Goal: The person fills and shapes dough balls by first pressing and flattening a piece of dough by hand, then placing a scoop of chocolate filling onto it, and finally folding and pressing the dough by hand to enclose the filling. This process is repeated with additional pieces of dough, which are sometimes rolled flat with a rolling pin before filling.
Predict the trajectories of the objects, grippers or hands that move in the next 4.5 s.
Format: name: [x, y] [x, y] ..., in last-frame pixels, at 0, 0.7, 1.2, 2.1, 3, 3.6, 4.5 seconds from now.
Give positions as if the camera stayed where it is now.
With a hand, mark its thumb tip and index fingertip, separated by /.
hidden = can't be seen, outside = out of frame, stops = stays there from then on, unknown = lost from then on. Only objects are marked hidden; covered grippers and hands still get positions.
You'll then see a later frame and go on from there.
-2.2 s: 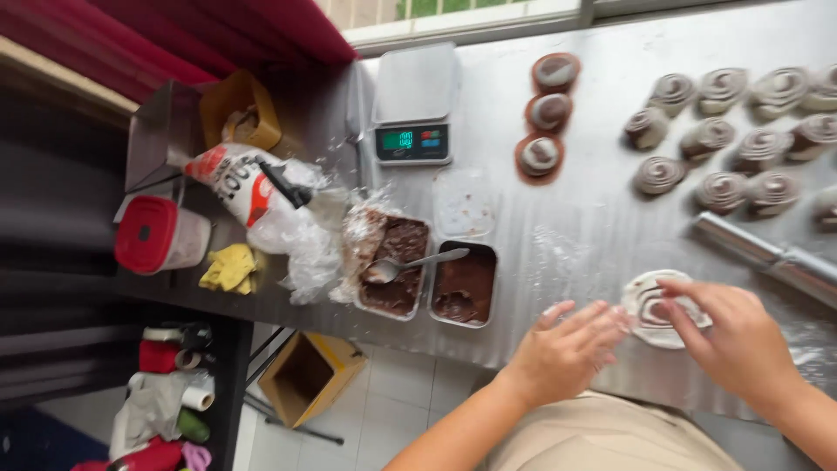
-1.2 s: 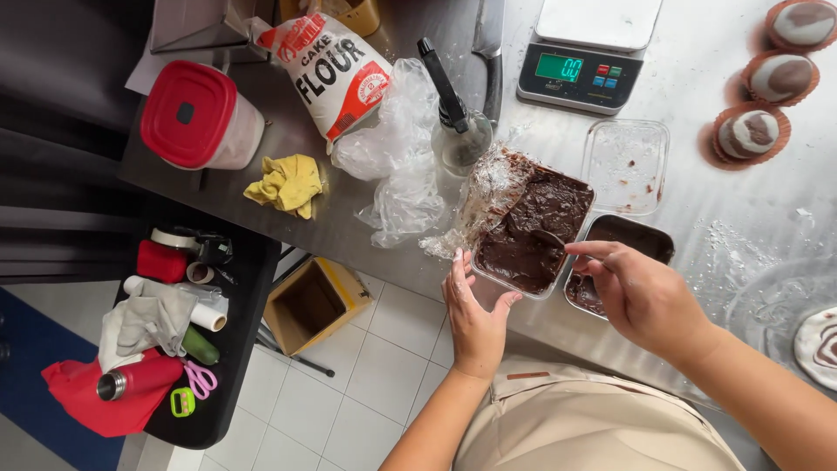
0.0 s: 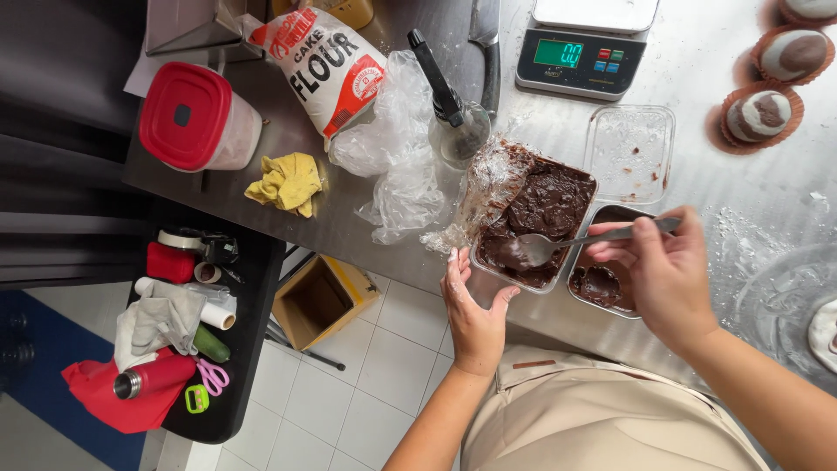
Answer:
metal spoon: [588, 239] outside outside outside [743, 310] [655, 282] outside
left hand: [516, 287]/[453, 250] outside outside outside [653, 339]/[612, 292] [608, 312]/[562, 270] [813, 417]/[813, 335]
right hand: [640, 217]/[643, 222] outside outside outside [770, 328]/[795, 330] [680, 289]/[700, 292] outside

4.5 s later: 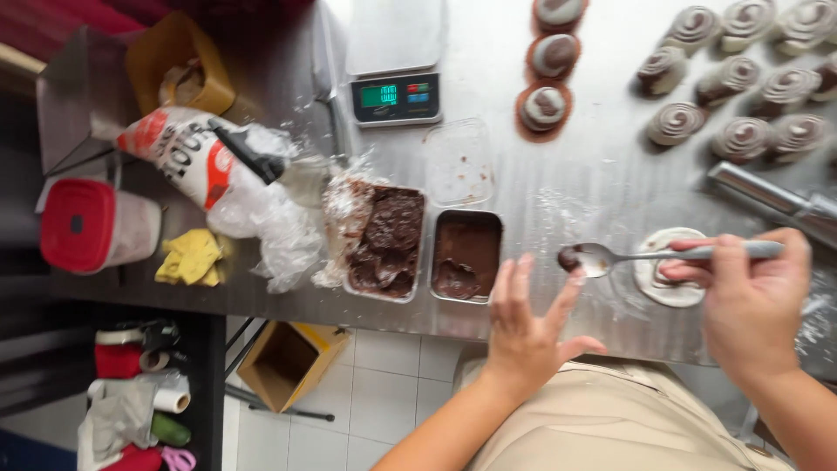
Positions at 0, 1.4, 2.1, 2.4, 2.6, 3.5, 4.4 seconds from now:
metal spoon: [670, 255] [822, 257] [812, 263] [747, 238] [665, 242] [483, 271] [512, 280]
left hand: [604, 339]/[572, 273] [693, 345]/[712, 274] [725, 352]/[711, 272] [616, 316]/[616, 248] [490, 296]/[555, 238] [436, 335]/[377, 286] [671, 276]/[637, 214]
right hand: [722, 233]/[735, 243] outside outside [822, 227]/[832, 234] [726, 207]/[738, 210] [503, 273]/[511, 272] [731, 274]/[744, 270]

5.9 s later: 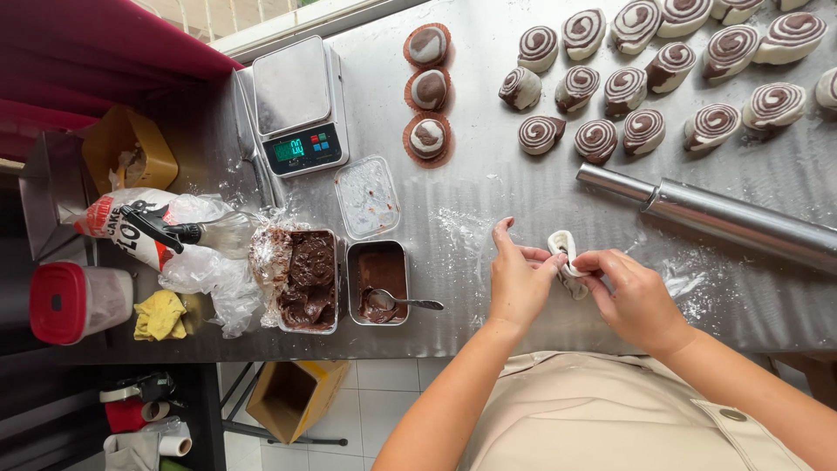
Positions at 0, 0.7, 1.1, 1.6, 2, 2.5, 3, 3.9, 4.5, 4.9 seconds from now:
left hand: [561, 256]/[510, 221] [568, 260]/[522, 220] [569, 267]/[530, 225] [551, 270]/[520, 231] [557, 265]/[534, 229] [570, 292]/[539, 244] [563, 283]/[544, 243] [558, 278]/[551, 219] [550, 276]/[559, 237] [555, 277]/[564, 236]
right hand: [584, 280]/[581, 263] [593, 279]/[581, 272] [585, 275]/[574, 251] [584, 272]/[574, 265] [576, 271]/[569, 252] [576, 269]/[570, 259] [581, 271]/[576, 259] [590, 274]/[586, 243] [597, 279]/[592, 265] [600, 283]/[581, 274]

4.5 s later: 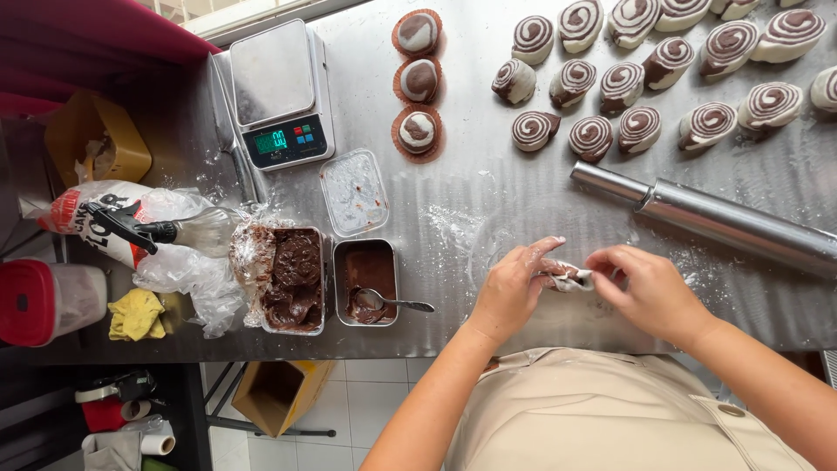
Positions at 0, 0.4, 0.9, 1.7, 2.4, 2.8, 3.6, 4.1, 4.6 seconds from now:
brown and white swirled dough piece: [566, 277] [567, 277] [566, 280] [568, 274] [565, 276] [564, 275] [559, 257] [573, 259] [558, 254]
left hand: [549, 277]/[559, 238] [554, 278]/[565, 237] [566, 283]/[558, 232] [571, 277]/[564, 249] [557, 280]/[566, 236] [555, 275]/[555, 244] [544, 265]/[534, 230] [542, 245]/[528, 216] [515, 233]/[552, 217]
right hand: [596, 279]/[591, 265] [600, 283]/[581, 275] [583, 284]/[573, 271] [590, 281]/[588, 268] [583, 279]/[577, 272] [581, 288]/[587, 268] [569, 268]/[575, 245] [591, 245]/[585, 238] [586, 273]/[573, 232]

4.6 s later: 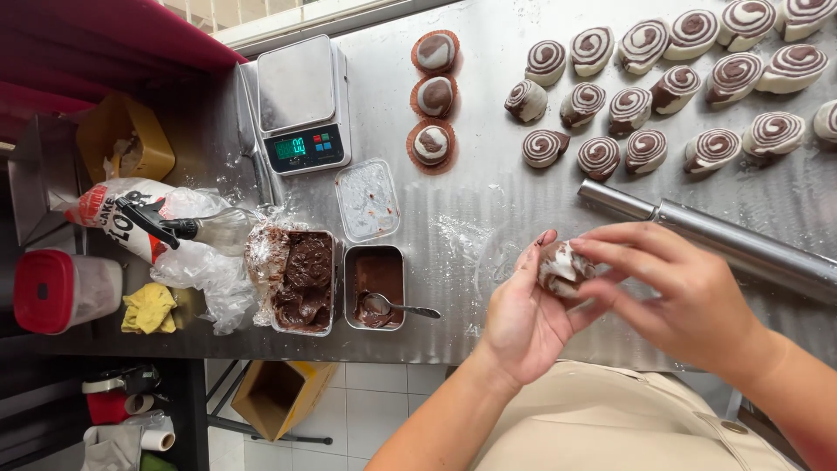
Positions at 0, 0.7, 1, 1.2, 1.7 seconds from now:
brown and white swirled dough piece: [566, 271] [587, 278] [591, 275] stops
left hand: [525, 248]/[561, 235] [519, 228]/[563, 225] [558, 231]/[554, 206] [557, 235]/[538, 192] [557, 237]/[543, 195]
right hand: [593, 291]/[582, 250] [626, 287]/[599, 269] [617, 306]/[612, 278] [618, 302]/[631, 267] [636, 287]/[624, 269]

